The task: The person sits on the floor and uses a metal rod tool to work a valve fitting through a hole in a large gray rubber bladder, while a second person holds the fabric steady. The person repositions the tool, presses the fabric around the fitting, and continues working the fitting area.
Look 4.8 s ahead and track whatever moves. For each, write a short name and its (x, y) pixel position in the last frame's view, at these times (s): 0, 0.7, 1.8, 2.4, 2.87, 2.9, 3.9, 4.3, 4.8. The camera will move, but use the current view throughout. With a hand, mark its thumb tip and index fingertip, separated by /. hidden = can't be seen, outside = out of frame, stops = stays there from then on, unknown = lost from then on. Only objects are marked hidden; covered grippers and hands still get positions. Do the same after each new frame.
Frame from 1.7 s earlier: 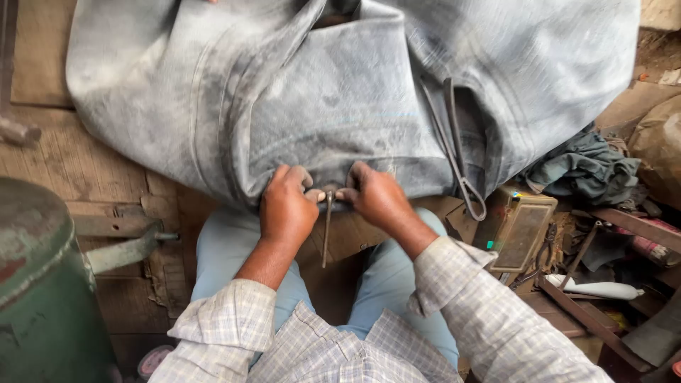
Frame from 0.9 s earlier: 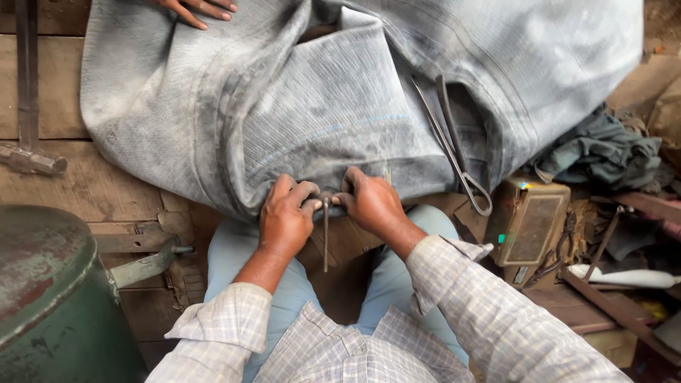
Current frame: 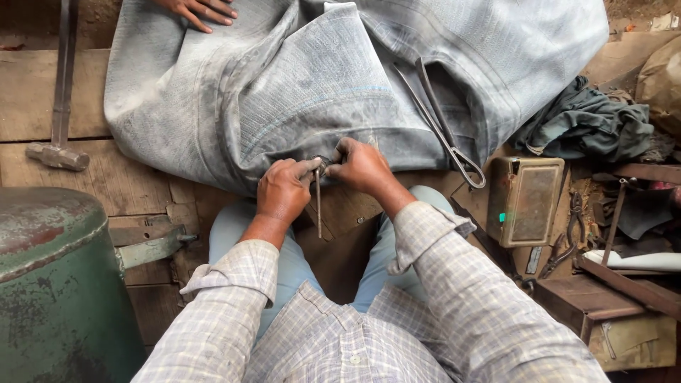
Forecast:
large gray rubber bladder: (335, 74) (331, 77) (326, 77) stops
left hand: (312, 174)/(318, 162) (313, 173)/(317, 162) (311, 174)/(314, 159) (312, 175)/(314, 161) (311, 174)/(314, 161) (311, 174)/(314, 161) (311, 174)/(314, 159) (311, 172)/(312, 159) (311, 169)/(294, 154)
right hand: (327, 172)/(339, 160) (321, 171)/(338, 160) (329, 158)/(339, 157) (321, 170)/(337, 160) (323, 169)/(337, 162) (323, 169)/(337, 162) (323, 156)/(326, 151) (350, 134)/(355, 138) (322, 166)/(349, 156)

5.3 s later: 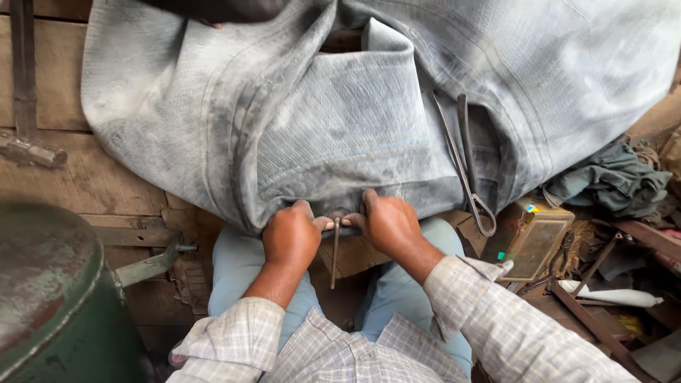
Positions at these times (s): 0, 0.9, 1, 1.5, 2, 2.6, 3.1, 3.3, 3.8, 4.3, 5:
flat-tipped metal tire lever: (467, 145) (467, 145) (467, 145) (467, 145) (467, 145) (467, 145) (467, 145) (467, 145) (467, 145) (467, 145) (453, 143)
large gray rubber bladder: (356, 112) (354, 108) (353, 109) (353, 105) (358, 96) (360, 98) (357, 102) (351, 91) (360, 92) stops
left hand: (332, 222)/(308, 224) (330, 217)/(309, 219) (330, 218)/(309, 220) (329, 220)/(331, 206) (327, 231)/(333, 227) (328, 230)/(336, 219) (328, 227)/(324, 217) (327, 226)/(328, 223) stops
right hand: (348, 219)/(369, 207) (345, 211)/(368, 207) (345, 214)/(367, 208) (344, 212)/(368, 203) (339, 216)/(365, 199) (337, 220)/(364, 214) (339, 220)/(366, 206) (338, 218)/(365, 198) (371, 250)/(369, 241) (408, 229)/(415, 223) (452, 202)/(478, 186)

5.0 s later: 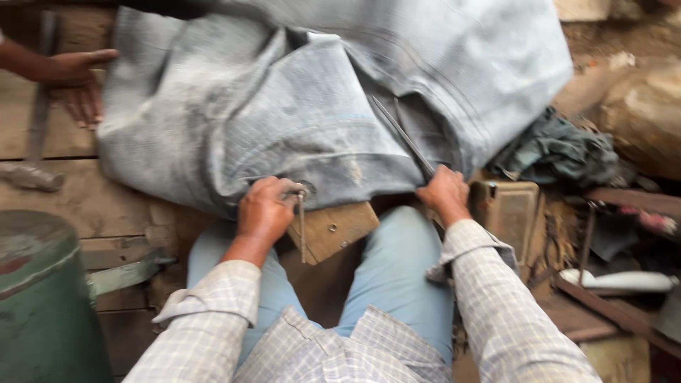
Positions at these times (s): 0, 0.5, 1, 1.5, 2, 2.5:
metal rod with loop handle: (420, 162) (412, 193) (346, 229) (327, 227) (380, 242) (383, 248)
flat-tipped metal tire lever: (406, 140) (403, 185) (330, 226) (318, 221) (244, 241) (240, 278)
left hand: (298, 198)/(298, 190) (294, 197)/(294, 191) (296, 202)/(295, 193) (291, 207)/(285, 198) (260, 304)/(252, 254) (222, 334)/(225, 293)
right hand: (418, 191)/(439, 175) (401, 218)/(399, 212) (338, 263)/(332, 259) (322, 264)/(318, 258) (369, 313)/(377, 242) (437, 311)/(431, 279)

